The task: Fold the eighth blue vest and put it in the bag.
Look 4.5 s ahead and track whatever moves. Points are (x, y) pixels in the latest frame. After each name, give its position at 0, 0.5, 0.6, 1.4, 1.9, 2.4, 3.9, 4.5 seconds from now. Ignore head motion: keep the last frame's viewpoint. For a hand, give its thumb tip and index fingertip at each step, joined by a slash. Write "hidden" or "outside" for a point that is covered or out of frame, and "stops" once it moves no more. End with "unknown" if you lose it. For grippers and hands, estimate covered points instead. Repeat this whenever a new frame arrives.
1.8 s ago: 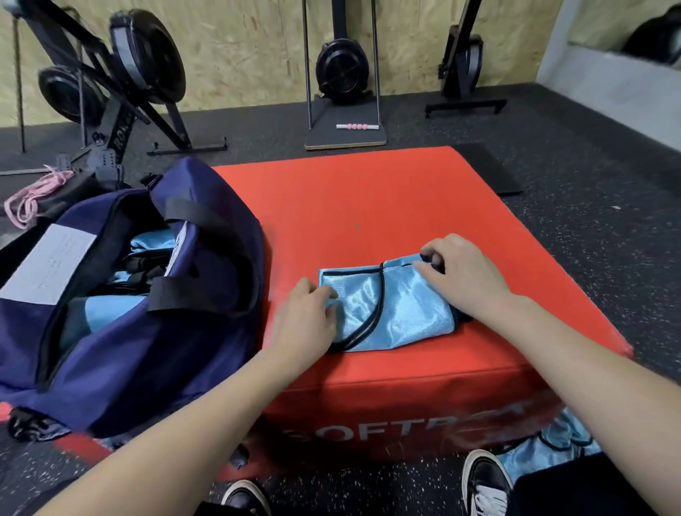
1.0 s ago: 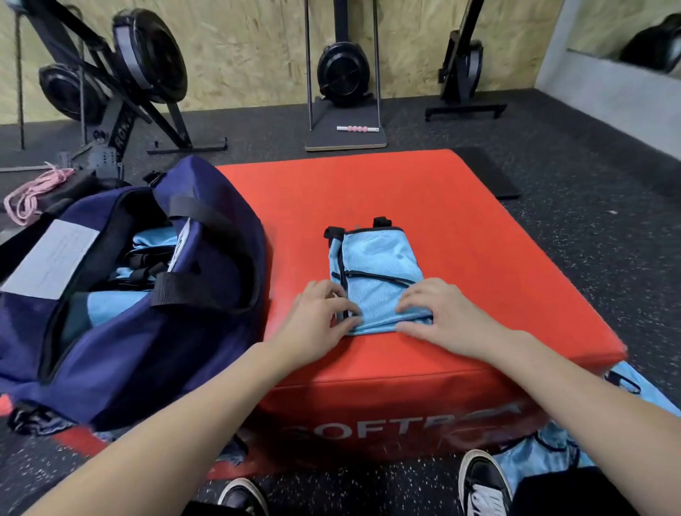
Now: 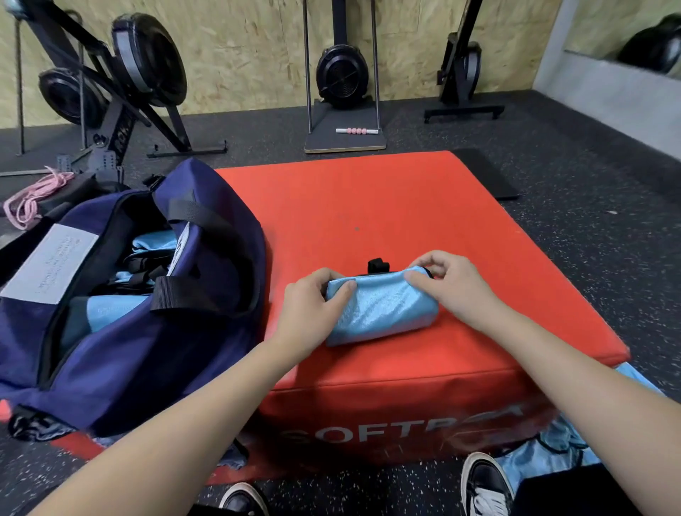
light blue vest with black trim: (381, 305) (382, 310) (384, 309) (379, 307) (357, 304) (288, 284) (130, 262) (130, 262)
navy duffel bag: (130, 303) (130, 303) (130, 303) (130, 303) (130, 303) (130, 303) (145, 321) (129, 310)
left hand: (350, 284)/(349, 291) (358, 290)/(371, 287) (365, 294)/(375, 292) (368, 300)/(374, 281) (332, 295)/(346, 278) (252, 294)/(250, 271) (47, 273)/(65, 264) (34, 257)/(39, 251)
right hand: (404, 276)/(410, 276) (401, 280)/(406, 283) (403, 278)/(410, 281) (396, 307)/(382, 295) (388, 325)/(381, 304) (336, 279)/(344, 268) (158, 252)/(184, 248) (150, 237)/(175, 238)

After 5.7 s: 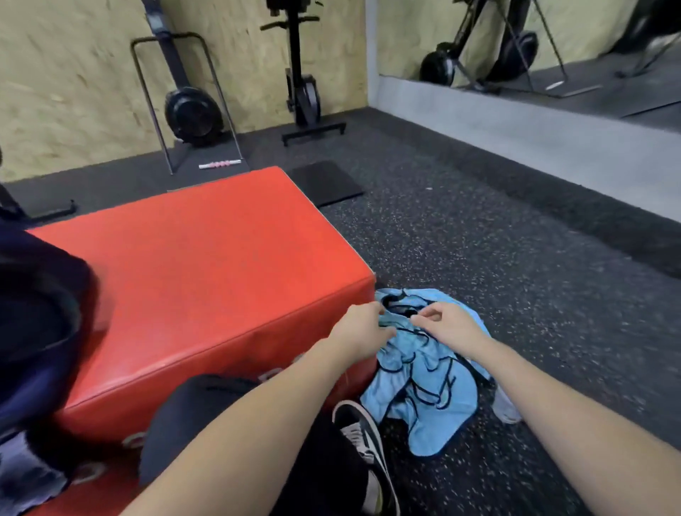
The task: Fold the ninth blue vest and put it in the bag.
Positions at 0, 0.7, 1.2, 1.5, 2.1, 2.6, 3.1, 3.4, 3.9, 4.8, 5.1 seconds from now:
light blue vest with black trim: (442, 330) (442, 330) (443, 327) (446, 334) (437, 318) (438, 216) (372, 61) outside outside (55, 164) (159, 276)
left hand: (394, 327)/(382, 314) (409, 343)/(395, 331) (410, 336)/(395, 323) (411, 330)/(397, 318) (429, 301)/(419, 287) (432, 128)/(433, 130) outside outside unknown
right hand: (407, 316)/(415, 320) (405, 334)/(410, 327) (423, 326)/(428, 326) (426, 333)/(434, 331) (436, 285)/(436, 287) (450, 127)/(447, 132) outside outside outside outside (230, 230)/(243, 209)

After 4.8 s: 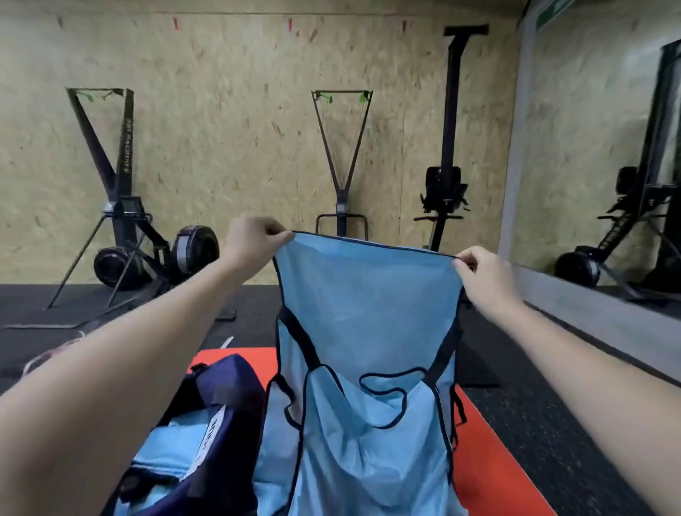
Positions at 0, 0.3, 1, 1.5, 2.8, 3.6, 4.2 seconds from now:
light blue vest with black trim: (364, 383) (363, 480) (363, 488) (369, 485) (375, 488) (370, 496) (361, 486)
left hand: (291, 231)/(287, 237) (302, 415)/(300, 410) (348, 439)/(347, 440) (359, 443)/(352, 428) (323, 432)/(328, 428) outside (322, 445)/(328, 442)
right hand: (456, 258)/(454, 264) (428, 443)/(435, 417) (373, 439)/(370, 438) (378, 421)/(382, 420) (436, 448)/(436, 443) outside (377, 447)/(380, 454)

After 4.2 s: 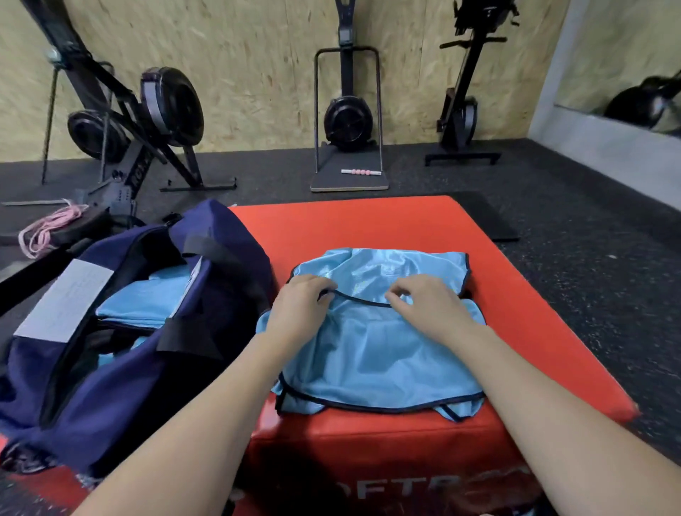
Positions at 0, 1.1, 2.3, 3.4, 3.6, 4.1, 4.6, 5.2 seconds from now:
light blue vest with black trim: (372, 332) (387, 336) (388, 341) (463, 166) (480, 68) (427, 182) (390, 316) (393, 260)
left hand: (327, 294)/(334, 290) (299, 284)/(318, 274) (334, 414)/(315, 388) unknown
right hand: (392, 294)/(395, 301) (465, 284)/(453, 277) (490, 381)/(492, 385) outside unknown

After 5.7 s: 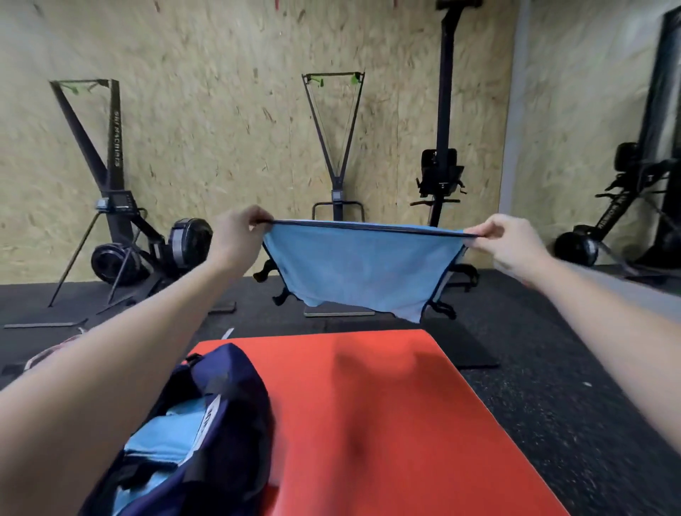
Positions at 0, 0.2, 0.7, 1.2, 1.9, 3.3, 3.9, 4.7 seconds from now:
light blue vest with black trim: (364, 266) (365, 345) (398, 503) (397, 482) (398, 513) (376, 478) (379, 484) (406, 515)
left hand: (263, 230)/(272, 227) (243, 355)/(263, 351) (262, 448)/(278, 440) (309, 440)/(321, 419) (355, 507)/(334, 474) (310, 384)/(316, 391) (309, 391)/(310, 383) (320, 455)/(327, 437)
right hand: (463, 251)/(469, 245) (476, 382)/(477, 370) (526, 474)/(517, 464) (453, 436)/(459, 425) (420, 481)/(439, 463) (327, 387)/(330, 384) (329, 403)/(331, 383) (446, 454)/(440, 437)

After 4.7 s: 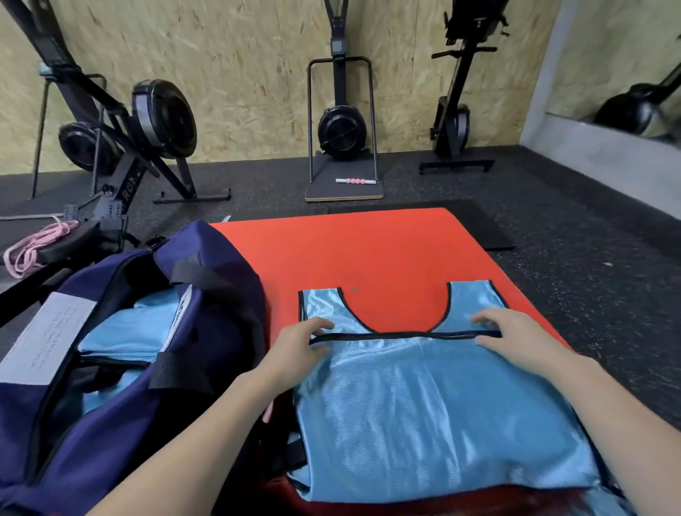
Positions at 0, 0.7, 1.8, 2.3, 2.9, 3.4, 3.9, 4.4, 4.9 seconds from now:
light blue vest with black trim: (426, 404) (425, 370) (415, 356) (416, 365) (428, 337) (406, 331) (377, 351) (383, 368) (400, 442)
left hand: (326, 346)/(333, 326) (310, 289)/(308, 292) (389, 376)/(373, 343) (363, 431)/(339, 401) (349, 355)/(325, 350) (334, 330)/(322, 306) (314, 415)/(313, 400) (321, 485)/(319, 437) (310, 447)/(307, 455)
right hand: (475, 343)/(469, 325) (511, 292)/(514, 292) (448, 370)/(458, 338) (498, 404)/(496, 368) (538, 431)/(531, 413) (390, 428)/(394, 423) (387, 419)/(397, 414) (475, 478)/(471, 444) (482, 443)/(490, 442)

